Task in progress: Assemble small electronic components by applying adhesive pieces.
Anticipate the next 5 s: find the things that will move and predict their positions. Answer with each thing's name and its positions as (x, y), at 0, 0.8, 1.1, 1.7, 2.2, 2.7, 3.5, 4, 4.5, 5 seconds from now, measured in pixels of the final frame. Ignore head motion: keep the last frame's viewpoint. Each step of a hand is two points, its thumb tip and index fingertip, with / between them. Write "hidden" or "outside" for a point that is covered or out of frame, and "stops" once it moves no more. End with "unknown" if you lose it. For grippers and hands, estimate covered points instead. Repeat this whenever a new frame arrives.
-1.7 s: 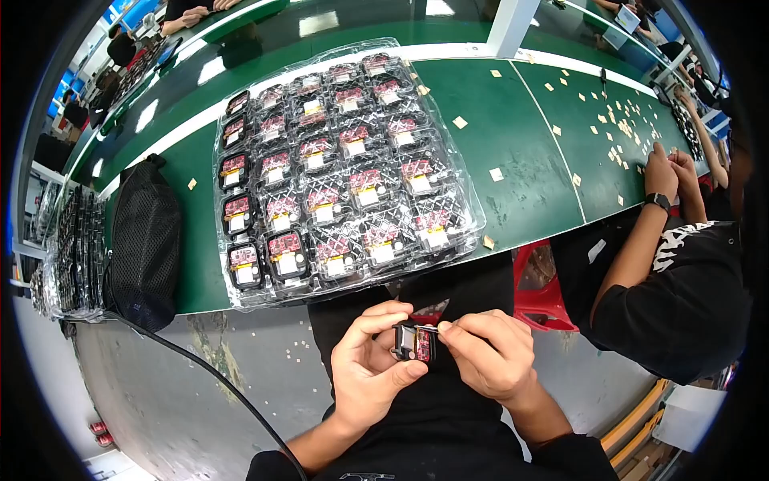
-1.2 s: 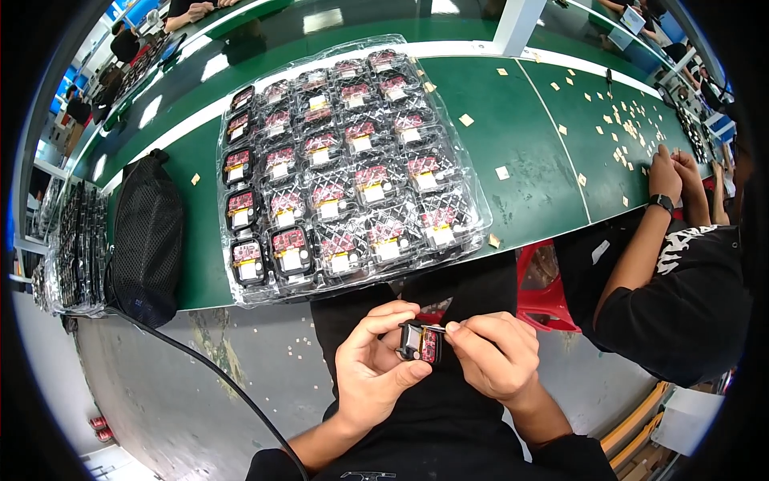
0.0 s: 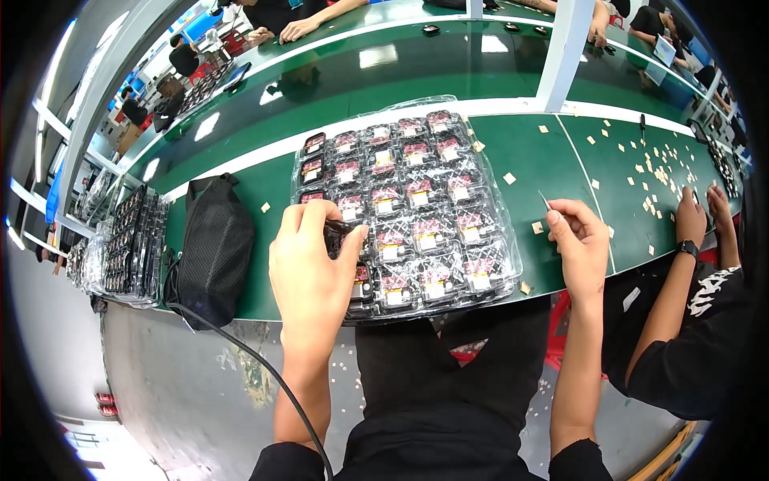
metal tweezers: (548, 206) (549, 208) (536, 215) (578, 198) (566, 323) (516, 382) (466, 372) (465, 377) (457, 368) (455, 374)
black smartwatch case with red circuit board: hidden hidden hidden (567, 192) (524, 303) (490, 388) (440, 381) (442, 382) (438, 377) (438, 385)
left hand: (353, 234)/(330, 221) (402, 282)/(352, 229) (408, 281)/(351, 231) (491, 407)/(484, 365) (485, 391)/(494, 377) (483, 409)/(509, 399) (419, 419)/(433, 349) (430, 418)/(436, 352) (433, 409)/(432, 349) (431, 422)/(433, 357)
right hand: (548, 214)/(547, 207) (550, 218)/(550, 211) (540, 224)/(538, 217) (567, 203)/(578, 193) (522, 328)/(538, 310) (495, 399)/(497, 399) (475, 382)/(484, 373) (474, 383)/(479, 375) (471, 370)/(475, 367) (468, 379)/(472, 374)

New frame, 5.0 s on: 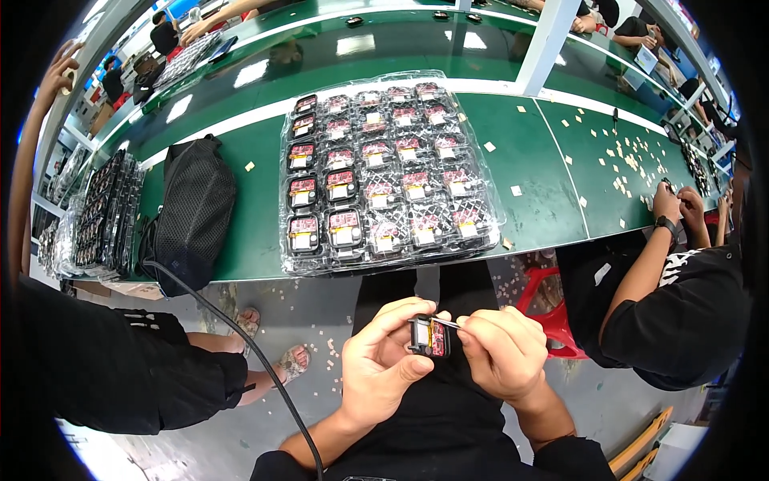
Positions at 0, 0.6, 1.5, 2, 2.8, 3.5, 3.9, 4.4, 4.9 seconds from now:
metal tweezers: (447, 322) (475, 297) (532, 192) (529, 194) (516, 173) (513, 177) (518, 183) stops
black smartwatch case with red circuit board: (429, 337) (411, 315) (335, 153) stops
left hand: (431, 369)/(426, 303) (424, 358)/(402, 286) (354, 170)/(340, 152) (420, 239)/(407, 179) (444, 286)/(440, 274) (440, 290)/(435, 277) (440, 294)/(436, 280) (432, 294)/(426, 279) (437, 291)/(429, 277)
right hand: (460, 329)/(465, 320) (481, 299)/(487, 288) (534, 200)/(536, 193) (533, 203)/(534, 197) (525, 179)/(525, 182) (521, 181)/(522, 183) stops

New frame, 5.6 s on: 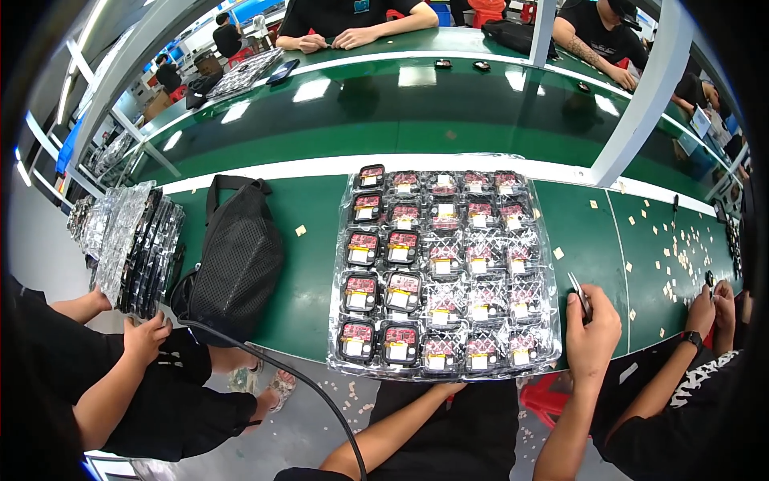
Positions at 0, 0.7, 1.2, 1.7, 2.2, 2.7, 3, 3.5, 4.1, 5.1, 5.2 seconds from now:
metal tweezers: (580, 295) (579, 287) (577, 283) (577, 277) (578, 268) (579, 270) (580, 270) (580, 271) (576, 271) (631, 292) (610, 368)
black smartwatch case with red circuit board: hidden hidden hidden hidden hidden hidden hidden hidden hidden (622, 274) (587, 333)
left hand: (469, 364)/(462, 348) (467, 368)/(461, 352) (127, 352)/(144, 332) (431, 380)/(432, 351) (496, 418)/(497, 379) (471, 418)/(473, 361) (467, 421)/(471, 357) (469, 419)/(472, 365) (477, 433)/(495, 389) (494, 474)/(511, 453) (494, 451)/(501, 413)
right hand: (577, 295)/(582, 295) (581, 295)/(584, 294) (583, 293)/(585, 293) (578, 289)/(576, 290) (583, 283)/(580, 293) (579, 285)/(576, 292) (580, 285)/(576, 291) (579, 288)/(574, 291) (581, 288)/(578, 294) (618, 288)/(632, 277) (573, 359)/(607, 329)

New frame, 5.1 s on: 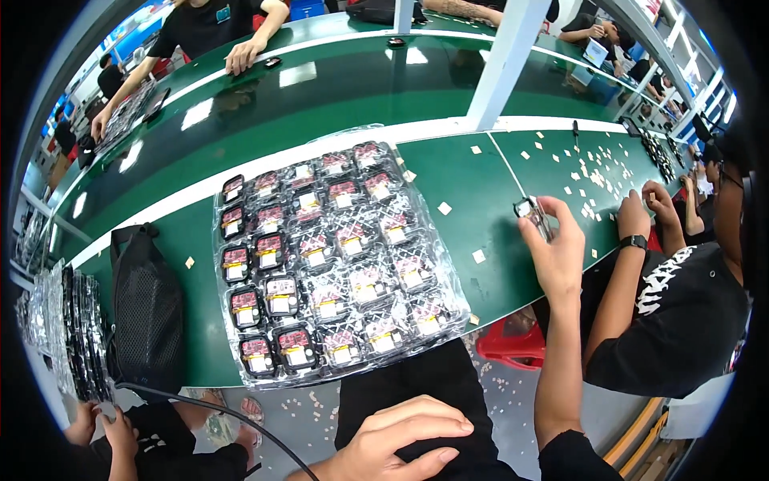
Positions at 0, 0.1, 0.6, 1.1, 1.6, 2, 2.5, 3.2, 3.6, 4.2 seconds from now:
metal tweezers: (543, 225) (538, 311) (463, 402) (433, 376) (430, 373) (427, 376) (414, 373) (502, 219) (494, 234) (481, 234)
black smartwatch case with red circuit board: (526, 209) (495, 284) (410, 395) (399, 386) (399, 390) (398, 393) (383, 391) (271, 360) (229, 266) (267, 215)
left hand: (452, 453)/(459, 428) (432, 434)/(422, 395) (420, 438)/(408, 362) (420, 430)/(396, 357) unknown
right hand: (526, 225)/(540, 210) (491, 313)/(520, 272) (425, 448)/(453, 371) (445, 373)/(436, 360) (440, 376)/(441, 363) (435, 379)/(438, 364) (429, 375)/(428, 363) (506, 228)/(502, 214) (498, 236)/(492, 227) (487, 244)/(485, 238)

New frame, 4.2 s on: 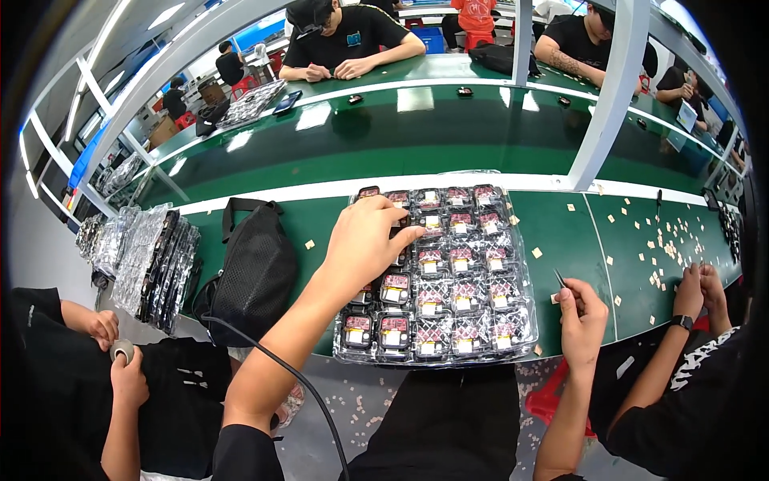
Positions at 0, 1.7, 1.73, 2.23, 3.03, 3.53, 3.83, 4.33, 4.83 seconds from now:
metal tweezers: (561, 281) (544, 284) (543, 283) (546, 285) (566, 281) (612, 282) (587, 294) (496, 434) (470, 387)
black smartwatch case with red circuit board: hidden hidden hidden hidden (615, 269) (609, 280) (588, 285) (471, 397) (459, 385)
left hand: (418, 233)/(402, 215) (427, 303)/(397, 237) (420, 304)/(390, 237) (430, 306)/(395, 237) (428, 305)/(396, 239) (487, 448)/(509, 429) (484, 435)/(496, 416) (463, 429)/(459, 367) (451, 418)/(439, 363)
right hand: (564, 291)/(564, 285) (555, 295)/(558, 287) (549, 294)/(552, 285) (551, 295)/(555, 286) (567, 294)/(572, 286) (606, 284)/(618, 278) (584, 298)/(592, 286) (456, 437)/(487, 393) (473, 392)/(486, 380)

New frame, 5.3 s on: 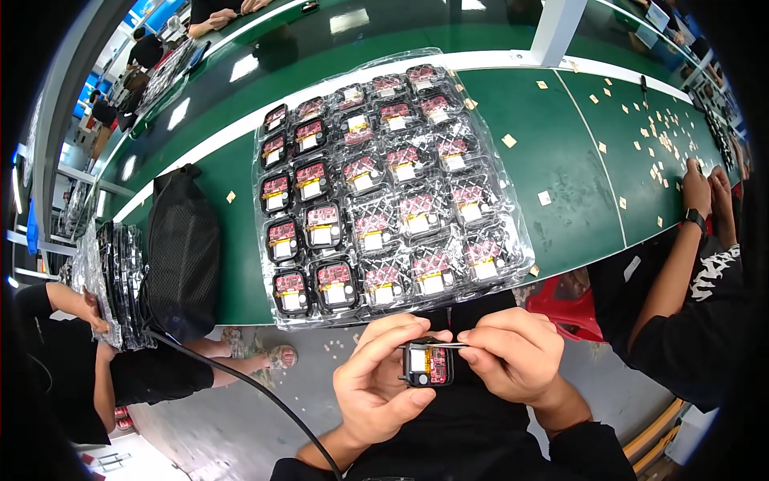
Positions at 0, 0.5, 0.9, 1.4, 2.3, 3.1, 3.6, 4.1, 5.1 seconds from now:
metal tweezers: (448, 345) (447, 340) (449, 341) (452, 342) (559, 203) (544, 199) stops
black smartwatch case with red circuit board: (428, 364) (428, 359) (432, 358) (435, 359) (306, 296) (309, 108) (302, 104) stops
left hand: (435, 401)/(415, 320) (437, 395)/(416, 318) (441, 386)/(418, 319) (444, 389)/(422, 320) (346, 326)/(288, 248) (336, 120)/(311, 99) (344, 130)/(314, 107) (347, 135)/(310, 105) (251, 202)/(257, 188)
right hand: (456, 351)/(466, 334) (457, 344)/(467, 330) (458, 343)/(468, 330) (456, 349)/(467, 333) (561, 210)/(562, 208) (547, 208)/(548, 206) stops

